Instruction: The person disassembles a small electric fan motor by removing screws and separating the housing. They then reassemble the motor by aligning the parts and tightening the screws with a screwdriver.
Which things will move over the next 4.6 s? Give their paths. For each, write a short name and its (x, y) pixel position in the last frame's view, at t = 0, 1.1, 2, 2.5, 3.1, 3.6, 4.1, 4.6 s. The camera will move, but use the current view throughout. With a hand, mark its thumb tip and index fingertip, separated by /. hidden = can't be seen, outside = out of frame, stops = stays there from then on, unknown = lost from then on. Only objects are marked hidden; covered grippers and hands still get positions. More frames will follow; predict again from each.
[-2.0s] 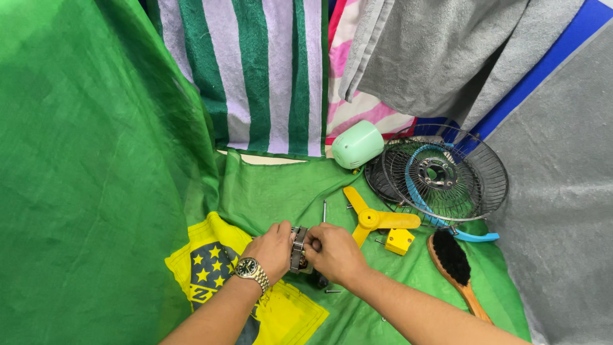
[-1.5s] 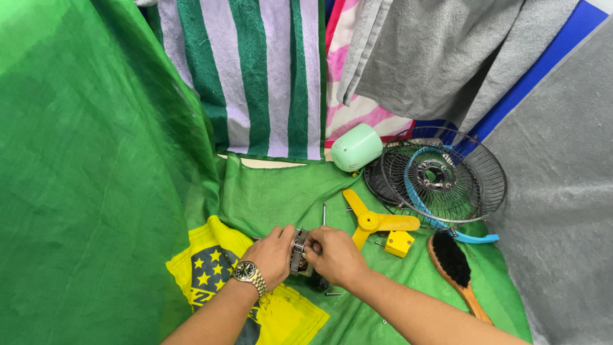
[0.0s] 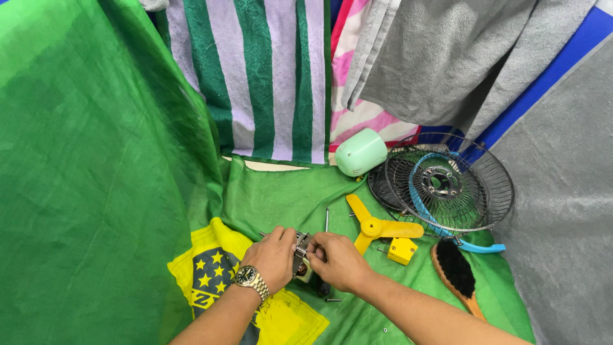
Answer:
left hand: (294, 247)/(291, 240) (279, 246)/(277, 242) (291, 249)/(292, 242) (290, 252)/(292, 244) (290, 255)/(292, 244) (291, 252)/(287, 245) (291, 253)/(288, 244) (289, 252)/(292, 241)
right hand: (311, 256)/(315, 252) (297, 255)/(291, 243) (315, 260)/(301, 248) (310, 261)/(301, 251) (310, 263)/(300, 251) (312, 262)/(302, 252) (310, 260)/(303, 249) (311, 258)/(304, 246)

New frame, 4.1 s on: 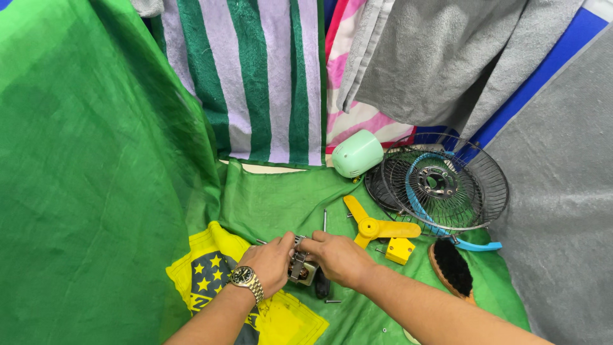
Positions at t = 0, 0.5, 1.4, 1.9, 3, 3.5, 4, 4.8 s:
left hand: (289, 254)/(287, 245) (288, 253)/(290, 242) (291, 245)/(287, 241) (290, 251)/(287, 244) (294, 246)/(289, 240) (293, 249)/(291, 242) (292, 254)/(292, 242) (299, 253)/(298, 241)
right hand: (309, 261)/(301, 250) (310, 258)/(303, 247) (309, 252)/(313, 250) (311, 251)/(312, 243) (309, 252)/(313, 254) (310, 253)/(314, 254) (309, 254)/(314, 255) (315, 254)/(319, 254)

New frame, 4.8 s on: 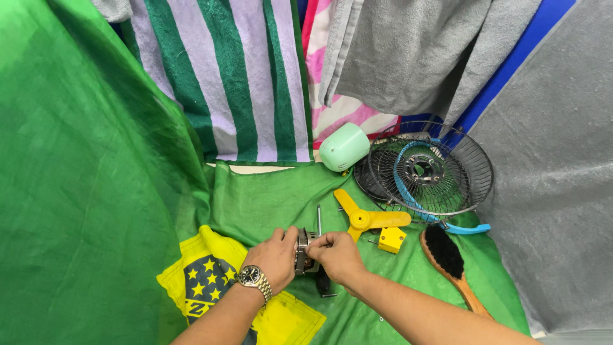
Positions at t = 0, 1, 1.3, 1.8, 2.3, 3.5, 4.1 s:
left hand: (293, 251)/(291, 239) (283, 255)/(284, 242) stops

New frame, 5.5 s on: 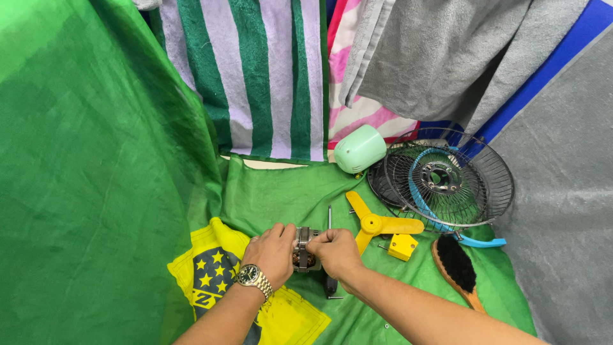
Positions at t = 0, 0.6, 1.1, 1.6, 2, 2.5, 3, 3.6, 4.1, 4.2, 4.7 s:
long silver screw: hidden hidden hidden hidden hidden hidden (317, 245) (331, 238) (378, 245) (381, 246) hidden
right hand: (308, 246)/(313, 248) (309, 246)/(313, 248) (309, 246)/(314, 249) (308, 245)/(313, 249) (307, 246)/(312, 248) (308, 246)/(312, 246) (313, 250)/(315, 242) (339, 245)/(343, 241) (380, 250)/(385, 243) (385, 252)/(387, 247) (382, 259)/(382, 243)

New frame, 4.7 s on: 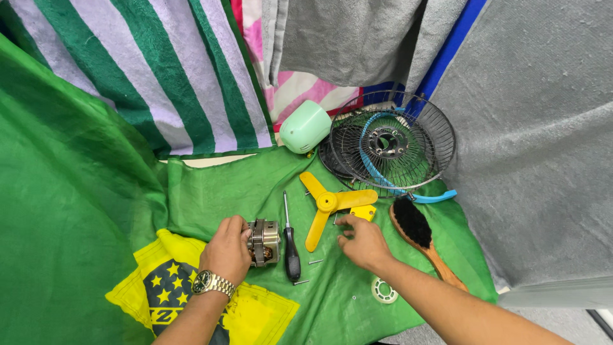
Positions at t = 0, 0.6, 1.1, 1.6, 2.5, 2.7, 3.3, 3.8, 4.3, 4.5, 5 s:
metal fan motor: (261, 242) (264, 253) (264, 253) (261, 248) (264, 245) (265, 246) (273, 249) (269, 250) (280, 232) (279, 237) (280, 238)
left hand: (247, 232)/(244, 230) (268, 220)/(263, 221) (275, 229)/(266, 231) (270, 236)/(267, 227) (255, 237)/(262, 221) (256, 239)/(262, 220) (270, 248)/(276, 222) (269, 275)/(271, 223) (281, 257)/(276, 206) (279, 263)/(276, 213) (283, 240)/(276, 220)
right hand: (340, 239)/(339, 223) (280, 231)/(276, 219) (278, 239)/(278, 229) (318, 215)/(323, 216) (276, 265)/(279, 225) (276, 272)/(278, 225) (278, 275)/(284, 224) (283, 275)/(279, 228) (289, 255)/(287, 211) (286, 259)/(287, 216) (292, 226)/(294, 202)

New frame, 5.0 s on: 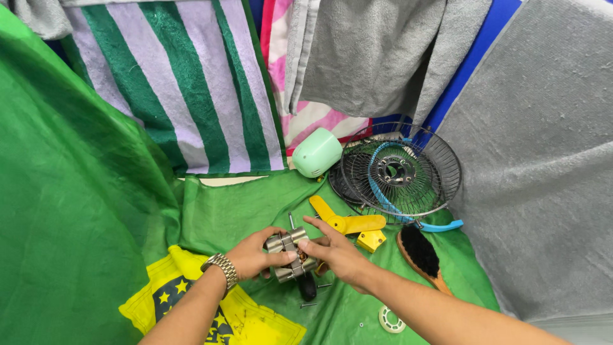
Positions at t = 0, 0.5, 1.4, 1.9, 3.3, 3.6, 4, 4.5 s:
metal fan motor: (291, 255) (304, 246) (294, 243) (254, 243) (260, 253) (259, 251) (258, 252) (275, 244)
black-handled screwdriver: (302, 264) (302, 264) (302, 264) (302, 264) (312, 228) (311, 228) (302, 234) (323, 231)
left hand: (293, 257)/(286, 237) (303, 234)/(288, 227) (298, 229)/(287, 231) (264, 248)/(240, 217) (253, 247)/(243, 233) (256, 253)/(237, 234) (262, 274)/(243, 235) (272, 251)/(260, 241)
right hand: (303, 244)/(305, 220) (314, 231)/(310, 222) (327, 223)/(330, 211) (310, 254)/(310, 244) (325, 244)/(321, 237) (324, 240)/(327, 237) (327, 242)/(322, 235) (354, 231)/(354, 224)

